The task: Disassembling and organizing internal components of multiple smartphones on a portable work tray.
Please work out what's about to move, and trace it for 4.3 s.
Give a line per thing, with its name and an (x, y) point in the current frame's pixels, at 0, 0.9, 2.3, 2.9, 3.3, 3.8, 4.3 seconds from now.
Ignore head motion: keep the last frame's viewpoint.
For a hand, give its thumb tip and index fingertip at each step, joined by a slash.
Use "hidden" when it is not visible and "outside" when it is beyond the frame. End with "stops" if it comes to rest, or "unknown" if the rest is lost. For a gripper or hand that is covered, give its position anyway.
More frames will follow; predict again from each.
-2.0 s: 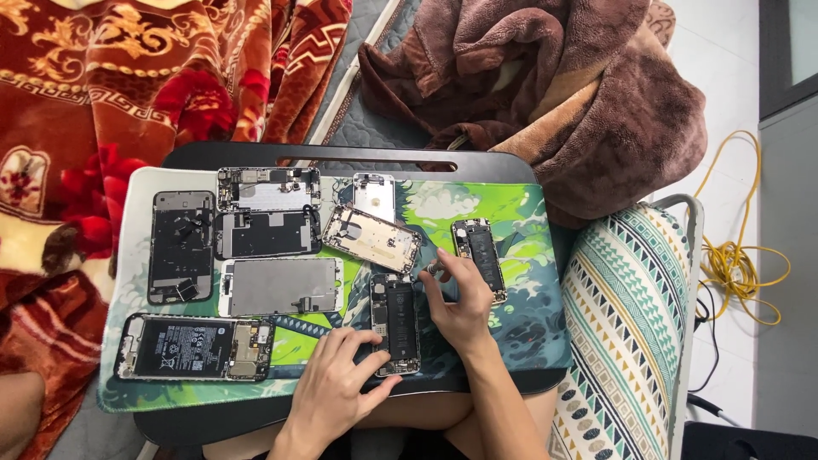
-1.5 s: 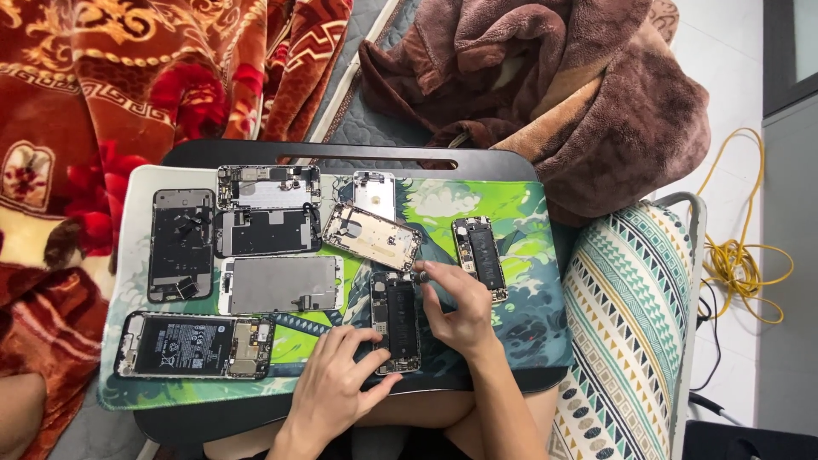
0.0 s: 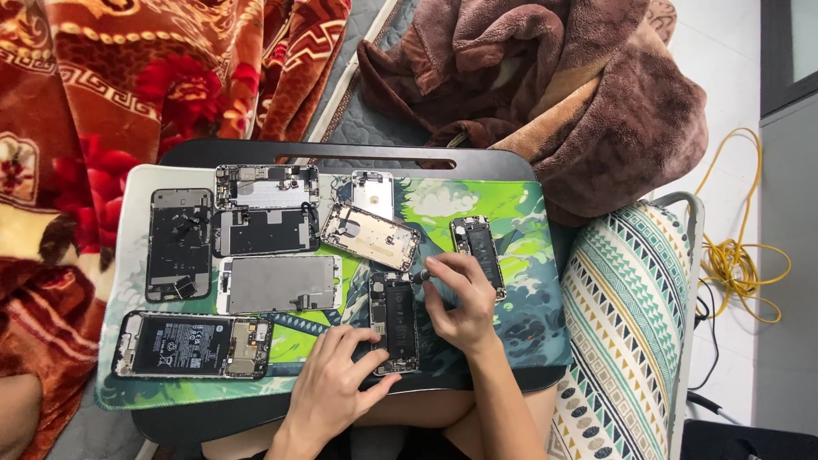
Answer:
small gray precision screwdriver: (424, 275) (443, 258) (407, 212) (410, 233) (399, 246) stops
left hand: (393, 376)/(383, 360) (392, 375)/(382, 358) (392, 376)/(383, 360) (359, 293)/(355, 284) (358, 281)/(354, 276) stops
right hand: (430, 285)/(427, 260) (439, 270)/(471, 238) (405, 223)/(432, 188) (411, 243)/(437, 202) (401, 255)/(426, 211) stops

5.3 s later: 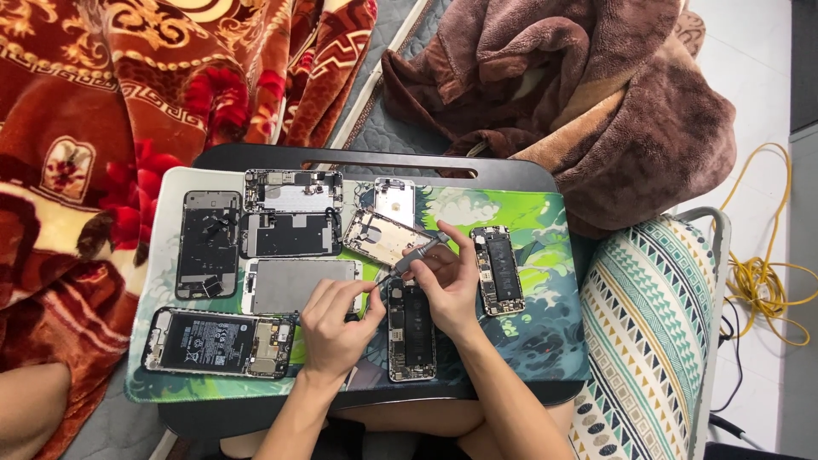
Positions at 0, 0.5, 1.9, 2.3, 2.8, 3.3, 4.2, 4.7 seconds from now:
small gray precision screwdriver: (413, 257) (412, 257) (437, 266) (436, 265) (429, 273) stops
left hand: (371, 292)/(374, 286) (370, 293)/(373, 286) (393, 360)/(391, 341) stops
right hand: (414, 268)/(439, 224) (413, 269)/(437, 225) (435, 277)/(449, 245) (433, 277)/(446, 244) (434, 285)/(436, 255) (433, 289)/(429, 262) (431, 288)/(424, 262) (423, 282)/(426, 257)

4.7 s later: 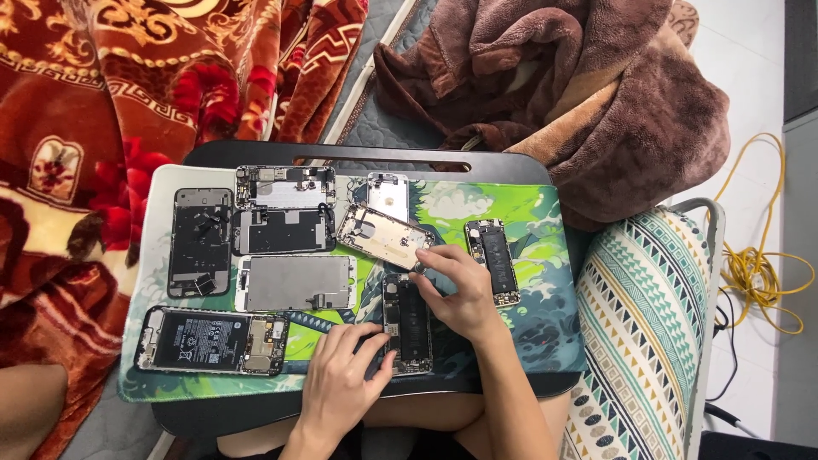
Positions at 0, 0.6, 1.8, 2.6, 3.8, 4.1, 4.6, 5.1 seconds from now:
small gray precision screwdriver: (421, 268) (427, 262) (431, 261) (427, 266) (412, 276) (423, 265) (429, 261) (435, 297)
left hand: (388, 356)/(386, 336) (388, 356)/(386, 337) (389, 356)/(387, 337) (389, 357)/(387, 338) (388, 356)/(386, 337) (389, 356)/(387, 337) (411, 374)/(388, 325) (409, 375)/(388, 323)
right hand: (418, 278)/(420, 253) (435, 272)/(441, 252) (437, 267)/(442, 244) (433, 278)/(434, 251) (419, 286)/(414, 264) (425, 279)/(432, 250) (428, 280)/(438, 244) (426, 313)/(439, 273)

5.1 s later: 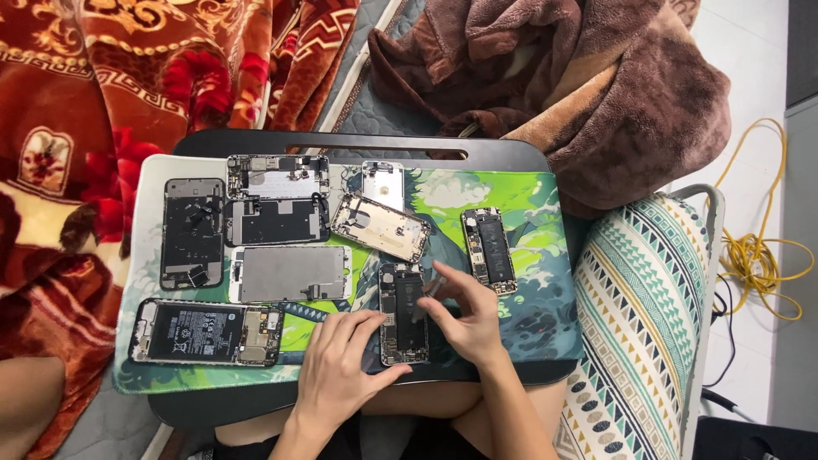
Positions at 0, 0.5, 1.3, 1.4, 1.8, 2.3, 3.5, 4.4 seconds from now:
small gray precision screwdriver: (431, 289) (445, 309) (450, 310) (450, 310) (449, 310) (449, 310) (447, 310) (453, 307)
right hand: (421, 305)/(435, 265) (431, 323)/(446, 285) (436, 319)/(452, 283) (435, 319)/(450, 283) (433, 320)/(447, 285) (434, 322)/(448, 287) (439, 324)/(453, 287) (431, 318)/(458, 281)

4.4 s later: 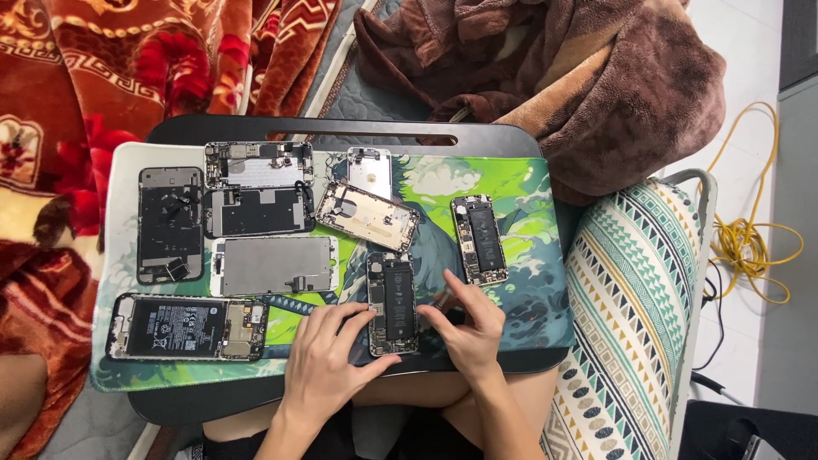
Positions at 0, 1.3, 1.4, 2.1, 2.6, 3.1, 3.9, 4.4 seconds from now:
small gray precision screwdriver: (441, 299) (441, 291) (441, 291) (438, 286) (436, 283) (438, 285) (433, 292) (434, 298)
left hand: (393, 357)/(372, 313) (394, 357)/(373, 313) (394, 357)/(373, 313) (394, 356)/(373, 313) (392, 356)/(372, 313) (393, 355)/(372, 314) (392, 348)/(393, 340) (378, 344)/(377, 334)
right hand: (420, 310)/(446, 272) (420, 298)/(443, 259) (420, 297)/(443, 258) (417, 289)/(439, 260) (412, 286)/(438, 263) (415, 286)/(443, 264) (423, 293)/(450, 270) (427, 311)/(458, 267)

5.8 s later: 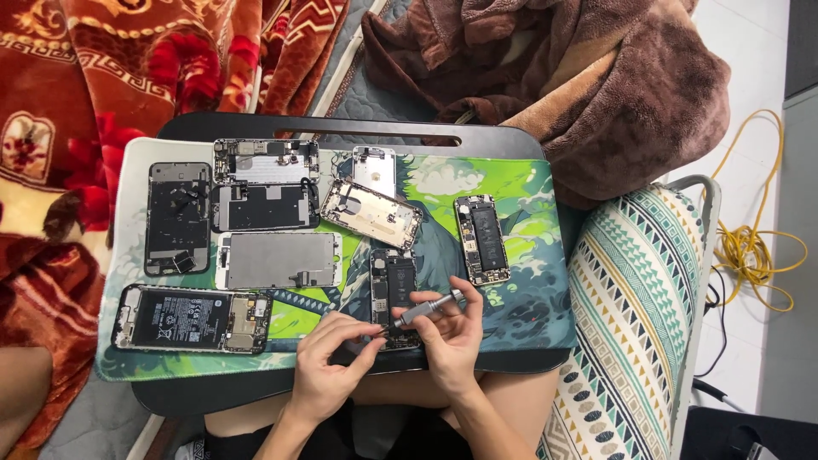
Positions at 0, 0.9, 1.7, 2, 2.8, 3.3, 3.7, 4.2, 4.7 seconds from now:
small gray precision screwdriver: (424, 309) (394, 299) (386, 299) (383, 299) (379, 304) (378, 303) (383, 300) (426, 266) (428, 181)
right hand: (418, 322)/(452, 280) (385, 297)/(409, 280) (379, 298)/(396, 282) (381, 304)/(387, 285) (382, 300)/(379, 289) (379, 301)/(377, 289) (381, 304)/(389, 285) (418, 278)/(449, 247) (414, 197)/(447, 160)

